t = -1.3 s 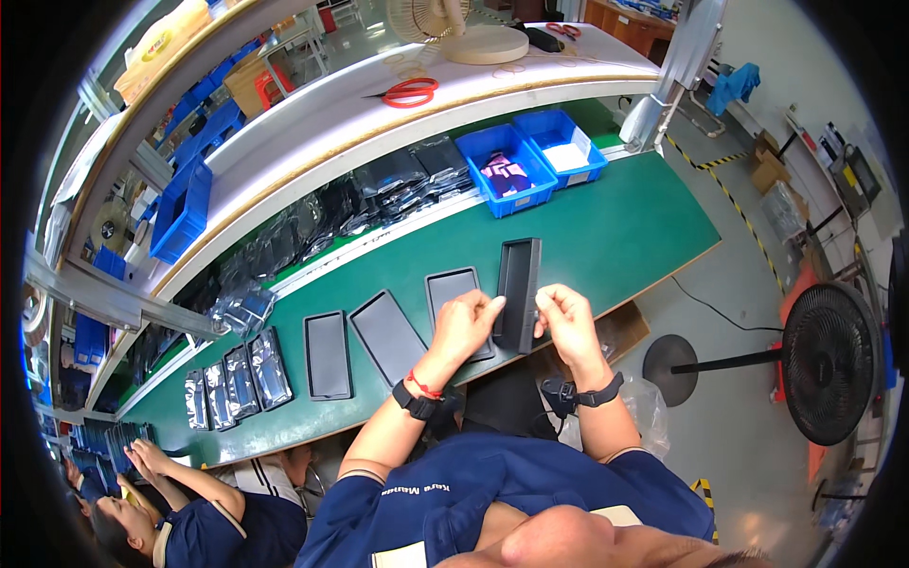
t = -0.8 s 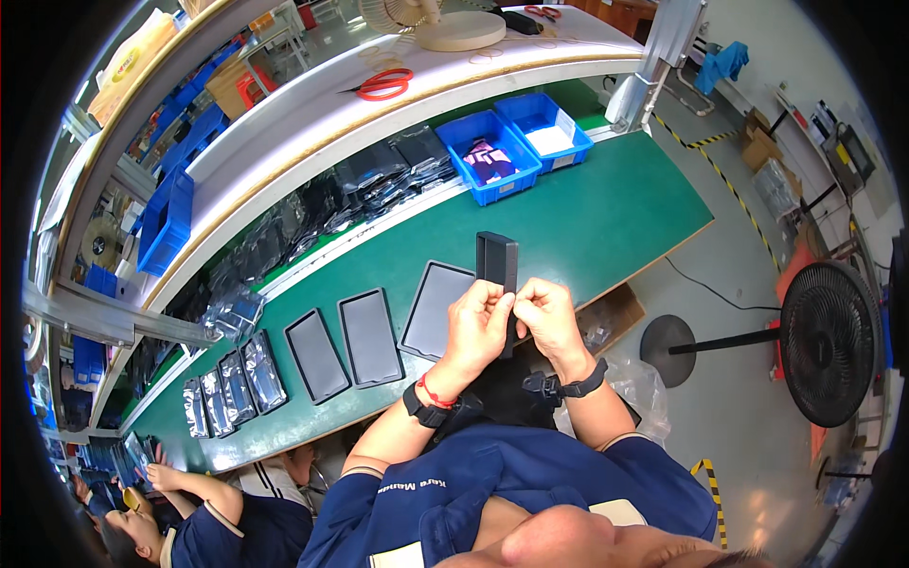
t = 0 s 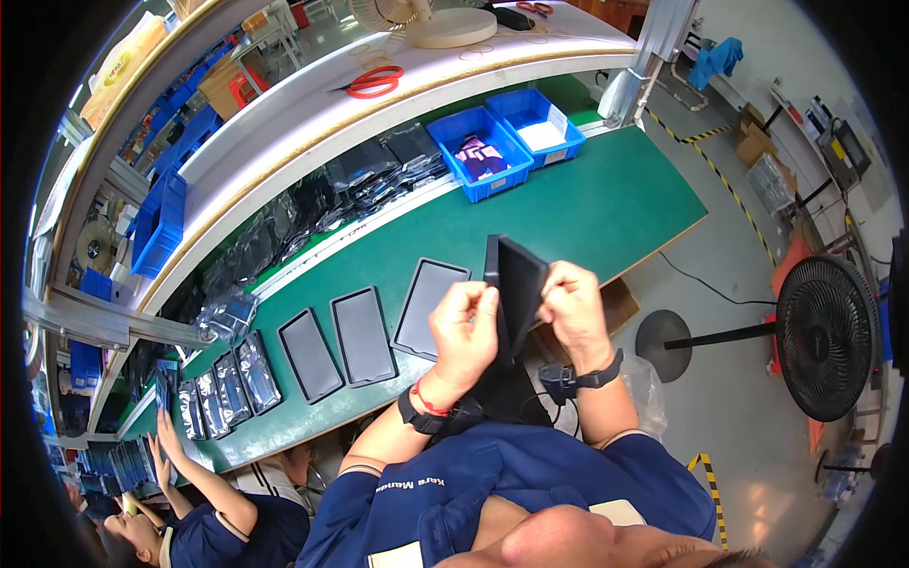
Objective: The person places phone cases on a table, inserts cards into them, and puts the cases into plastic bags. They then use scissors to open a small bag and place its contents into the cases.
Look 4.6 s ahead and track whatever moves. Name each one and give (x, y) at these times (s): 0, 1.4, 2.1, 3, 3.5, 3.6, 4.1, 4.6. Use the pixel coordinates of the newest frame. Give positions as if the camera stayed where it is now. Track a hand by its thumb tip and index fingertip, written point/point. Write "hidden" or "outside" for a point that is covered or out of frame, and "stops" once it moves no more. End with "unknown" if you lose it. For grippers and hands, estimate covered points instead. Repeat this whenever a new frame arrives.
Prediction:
black plastic tray: (491, 291) (442, 286) stops
tall stack of black trays: hidden (614, 410) (608, 411) (634, 397) (708, 363) (718, 352) (673, 254) (613, 194)
left hand: (497, 292)/(493, 295) (547, 317)/(563, 268) (534, 306)/(559, 263) (542, 300)/(568, 263) (657, 386)/(676, 337) (665, 390)/(687, 344) (628, 325)/(647, 283) (606, 218)/(590, 239)
right hand: (544, 292)/(548, 297) (636, 436)/(632, 439) (588, 426)/(596, 392) (624, 428)/(635, 400) (697, 437)/(704, 410) (706, 425)/(714, 412) (689, 323)/(703, 322) (626, 209)/(637, 188)

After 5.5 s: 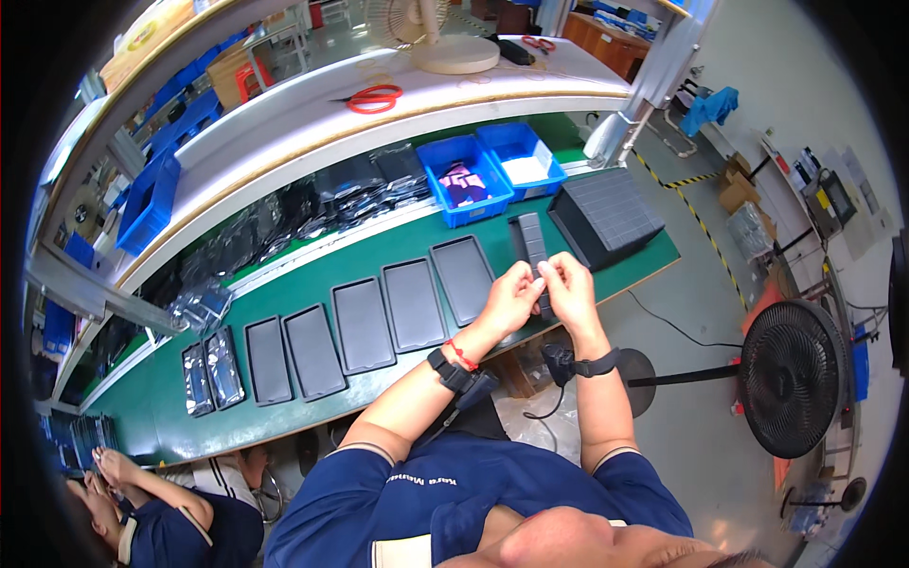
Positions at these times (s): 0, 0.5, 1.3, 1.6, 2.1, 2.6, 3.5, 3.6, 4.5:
black plastic tray: hidden (506, 268) (402, 296) stops
black plastic tray: hidden hidden (481, 271) (419, 290) stops
black plastic tray: hidden hidden hidden hidden (531, 278) (482, 268) (478, 275) stops
black plastic tray: (531, 258) (576, 267) (531, 270) (528, 273) (587, 275) (532, 275) (524, 275) stops
left hand: (542, 279)/(535, 283) (536, 276)/(531, 280) (499, 270)/(488, 287) (534, 266)/(521, 283) (560, 287)/(549, 288) (502, 303)/(500, 286) (330, 380)/(320, 376) (331, 380)/(322, 377) (264, 388)/(284, 369)
right hand: (541, 263)/(547, 271) (597, 258)/(595, 267) (546, 269)/(544, 277) (547, 271)/(543, 279) (612, 271)/(602, 279) (554, 248)/(562, 243) (470, 203)/(463, 186) (473, 194)/(467, 182) (267, 375)/(252, 358)

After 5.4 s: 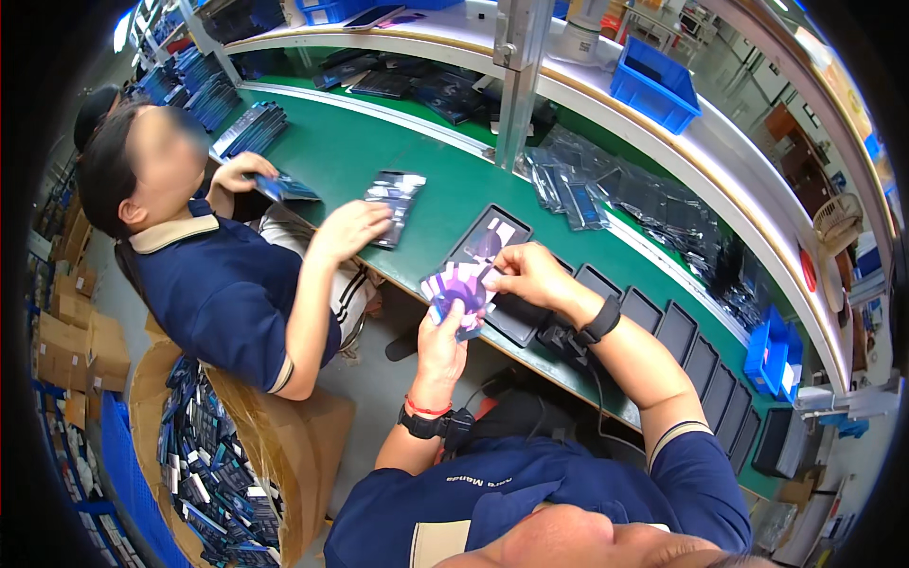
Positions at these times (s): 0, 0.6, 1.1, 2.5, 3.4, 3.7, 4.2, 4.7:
pink and purple card: (480, 284) (532, 288) stops
pink and purple card: hidden (557, 315) hidden (587, 321) stops
pink and purple card: hidden hidden (606, 334) (628, 344) stops
pink and purple card: hidden hidden hidden (707, 383) (717, 401) stops
pink and purple card: hidden hidden hidden hidden hidden hidden (769, 350) (796, 384)
left hand: (457, 302)/(461, 291) (500, 310)/(502, 296) (576, 333)/(577, 320) (682, 381)/(681, 375) (697, 417)/(699, 413) (677, 399)/(678, 396) (669, 397)/(669, 395) (668, 409)/(668, 406)
right hand: (493, 285)/(501, 276) (566, 299)/(566, 291) (609, 330)/(614, 312) (711, 384)/(710, 387) (755, 366)/(763, 355) (743, 369)/(752, 339) (762, 351)/(765, 344) (793, 374)/(790, 371)

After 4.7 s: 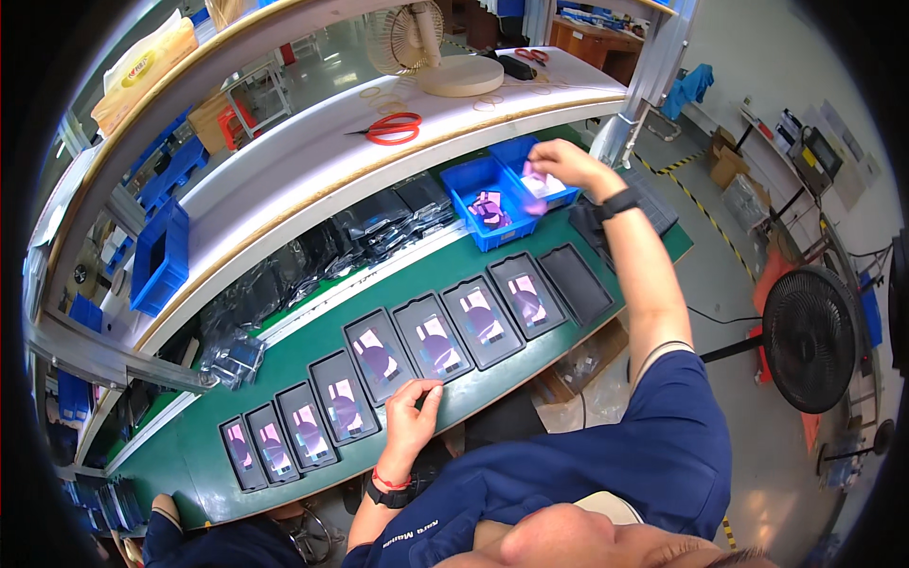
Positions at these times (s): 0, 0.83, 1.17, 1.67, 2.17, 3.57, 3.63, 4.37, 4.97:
pink and purple card: (535, 187) (570, 280) stops
stack of white cards: (539, 182) (539, 182) (532, 180) (533, 181) (536, 176) (257, 495) (256, 494) (257, 491) (261, 477)
white card: hidden hidden hidden hidden hidden hidden hidden (284, 462) (273, 448)
left hand: (438, 389)/(439, 385) (426, 394)/(426, 391) (426, 397)/(426, 392) (429, 398)/(430, 393) (427, 400)/(428, 397) (280, 479)/(271, 467) (277, 480)/(269, 465) (279, 479)/(270, 470) (283, 467)/(276, 456)
right hand: (537, 176)/(532, 177) (539, 190)/(549, 174) (536, 184)/(545, 173) (537, 185)/(547, 174) (543, 172)/(551, 167) (273, 475)/(280, 465) (272, 467)/(280, 461) (283, 448)/(283, 440) (306, 421)/(306, 417)

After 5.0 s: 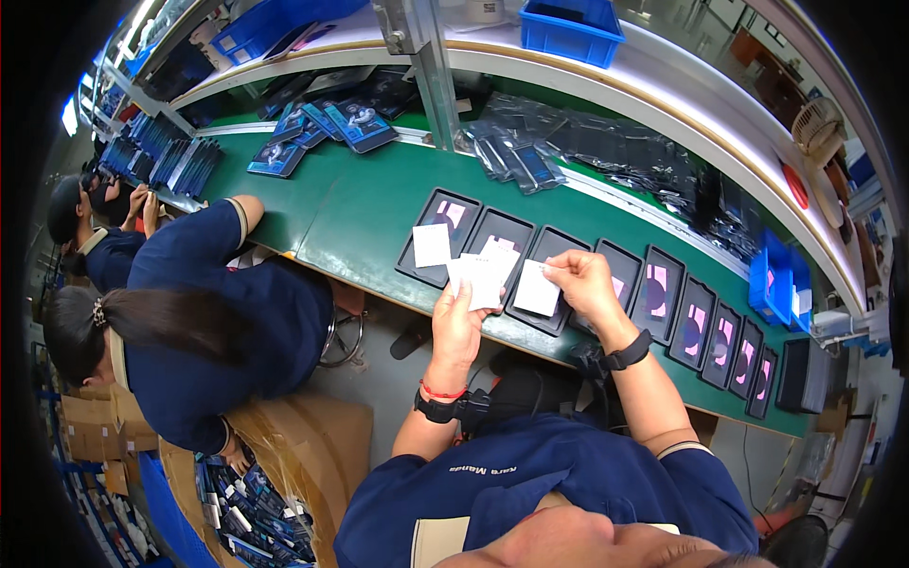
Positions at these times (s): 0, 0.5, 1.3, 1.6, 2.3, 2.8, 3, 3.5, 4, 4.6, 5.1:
stack of white cards: (477, 280) (530, 280) (571, 296) (571, 289) (630, 297) (672, 306) (673, 308) (690, 316) (728, 339) (735, 345) (750, 358)
white card: hidden (552, 294) (605, 306) (620, 299) (608, 301) (598, 303) stops
white card: hidden hidden hidden hidden hidden (669, 310) (688, 320) stops
white card: hidden hidden hidden hidden hidden hidden hidden hidden (719, 345) (735, 357) (745, 366)
left hand: (481, 286)/(480, 270) (536, 289)/(530, 267) (572, 297)/(566, 277) (564, 298)/(559, 278) (607, 299)/(603, 280) (643, 303)/(644, 289) (651, 304)/(652, 293) (666, 315)/(667, 303) (695, 335)/(694, 322) (706, 347)/(705, 332) (715, 346)/(716, 343)
right hand: (543, 272)/(543, 269) (563, 292)/(563, 291) (614, 300)/(615, 299) (624, 294)/(630, 284) (668, 294)/(669, 299) (680, 310)/(677, 307) (698, 318)/(704, 314) (720, 336)/(720, 336) (719, 345)/(719, 344) (735, 352)/(741, 356) (732, 361)/(726, 359)

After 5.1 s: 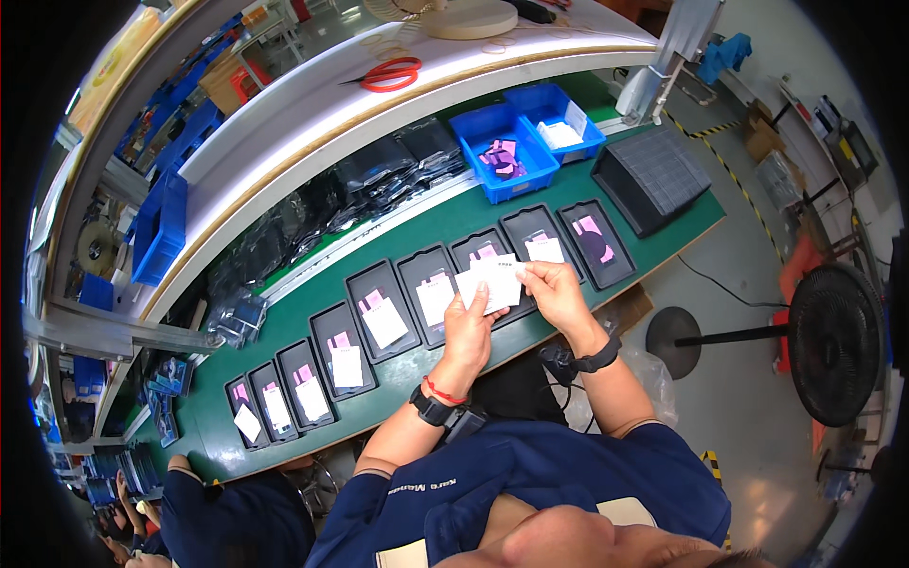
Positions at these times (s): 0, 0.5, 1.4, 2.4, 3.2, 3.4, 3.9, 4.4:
stack of white cards: (487, 284) (490, 277) hidden (512, 142) stops
part in shiny antistatic bag: hidden hidden hidden (234, 285) (207, 428) (206, 439) stops
part in shiny antistatic bag: hidden hidden hidden (247, 313) (250, 309) (252, 302) (277, 368) (326, 372)
part in shiny antistatic bag: hidden hidden hidden hidden hidden hidden (303, 238) (361, 335)
left hand: (480, 286)/(486, 278) (494, 281)/(490, 267) (348, 333)/(327, 296) (269, 437)/(254, 413) (263, 326)/(241, 301) (262, 324)/(240, 301) (271, 375)/(263, 348) (362, 417)/(327, 382)
right hand: (518, 274)/(512, 279) (581, 243)/(600, 228) (534, 122)/(541, 102) (285, 261)/(271, 251) (294, 433)/(293, 402) (285, 291)/(275, 280) (306, 258)/(293, 252) (364, 415)/(350, 349)

